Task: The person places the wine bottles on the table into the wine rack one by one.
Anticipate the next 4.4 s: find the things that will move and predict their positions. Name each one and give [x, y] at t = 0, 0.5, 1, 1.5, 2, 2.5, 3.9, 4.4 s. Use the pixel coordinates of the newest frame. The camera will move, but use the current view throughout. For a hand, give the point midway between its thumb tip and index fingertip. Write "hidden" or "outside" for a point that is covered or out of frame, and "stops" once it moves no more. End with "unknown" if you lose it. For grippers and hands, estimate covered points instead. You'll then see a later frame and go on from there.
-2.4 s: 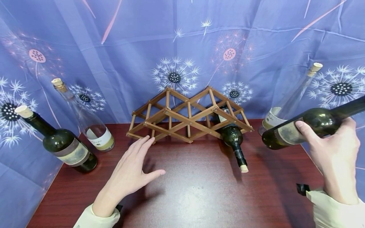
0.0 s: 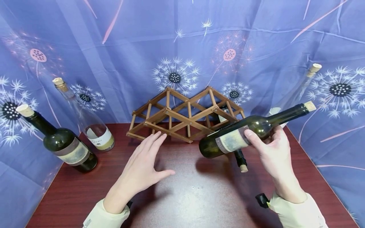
dark green wine bottle: [246, 134] [233, 139] [221, 143] [212, 148] [204, 151] [199, 155] [197, 156] [193, 155]
left hand: [172, 153] [177, 154] [182, 155] [187, 157] [188, 159] [189, 160] [186, 161] [182, 159]
right hand: [255, 128] [242, 132] [231, 135] [222, 138] [213, 144] [208, 147] [205, 150] [204, 153]

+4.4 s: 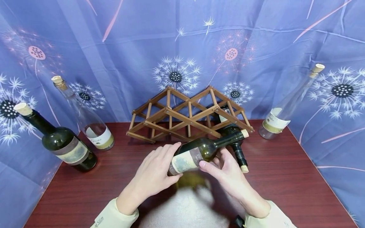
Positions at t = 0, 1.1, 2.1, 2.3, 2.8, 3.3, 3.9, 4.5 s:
dark green wine bottle: [194, 155] [189, 153] [187, 160] [188, 163] [189, 168] [190, 170] [192, 171] [195, 170]
left hand: [183, 159] [176, 157] [175, 162] [175, 164] [177, 168] [179, 172] stops
right hand: [205, 153] [218, 160] [217, 155] [216, 158] [215, 161] [215, 165] [217, 167] [220, 167]

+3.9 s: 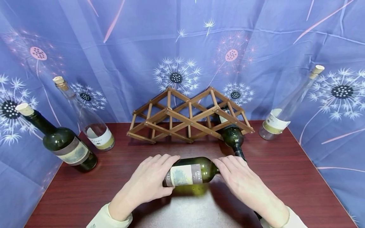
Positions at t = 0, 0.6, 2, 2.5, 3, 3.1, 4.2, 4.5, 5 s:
dark green wine bottle: [192, 172] [196, 171] [213, 163] [219, 160] [226, 157] [228, 156] [236, 149] [238, 148] [239, 145]
left hand: [179, 173] [179, 171] [168, 162] [166, 162] [164, 162] [163, 162] [158, 165] stops
right hand: [217, 167] [220, 168] [240, 164] [246, 165] [254, 164] [255, 164] [263, 164] [263, 162] [265, 161]

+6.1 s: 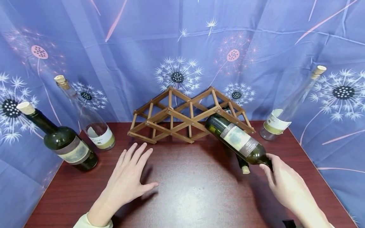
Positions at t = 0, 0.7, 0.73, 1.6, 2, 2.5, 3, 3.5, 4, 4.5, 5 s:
dark green wine bottle: [240, 141] [234, 139] [234, 139] [227, 136] [224, 134] [222, 132] [219, 130] [217, 126] [216, 123] [215, 121] [214, 120]
right hand: [265, 161] [255, 164] [255, 164] [242, 161] [237, 160] [233, 157] [229, 150] [225, 146] [223, 143] [221, 140] [220, 138]

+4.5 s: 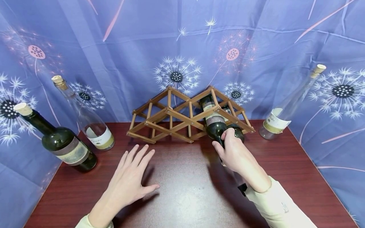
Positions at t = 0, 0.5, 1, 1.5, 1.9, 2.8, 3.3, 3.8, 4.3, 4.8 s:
left hand: [158, 168] [158, 168] [158, 168] [159, 168] [159, 168] [161, 166] [162, 162] [162, 159] stops
right hand: [221, 140] [220, 137] [219, 136] [219, 135] [219, 136] [234, 137] [248, 134] [259, 130] [275, 124] [282, 124]

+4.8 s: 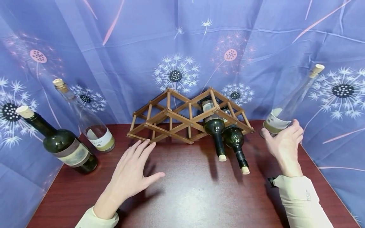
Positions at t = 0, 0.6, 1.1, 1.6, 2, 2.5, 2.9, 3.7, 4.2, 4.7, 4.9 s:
clear glass wine bottle: [288, 105] [288, 105] [287, 105] [287, 105] [287, 105] [288, 102] [287, 97] [272, 95] [252, 103] [241, 109] [236, 111]
left hand: [161, 158] [162, 159] [165, 162] [166, 163] unknown
right hand: [282, 124] [284, 123] [283, 121] [282, 120] [281, 120] [282, 118] [282, 114] [276, 112] [269, 114] [264, 117] [262, 118]

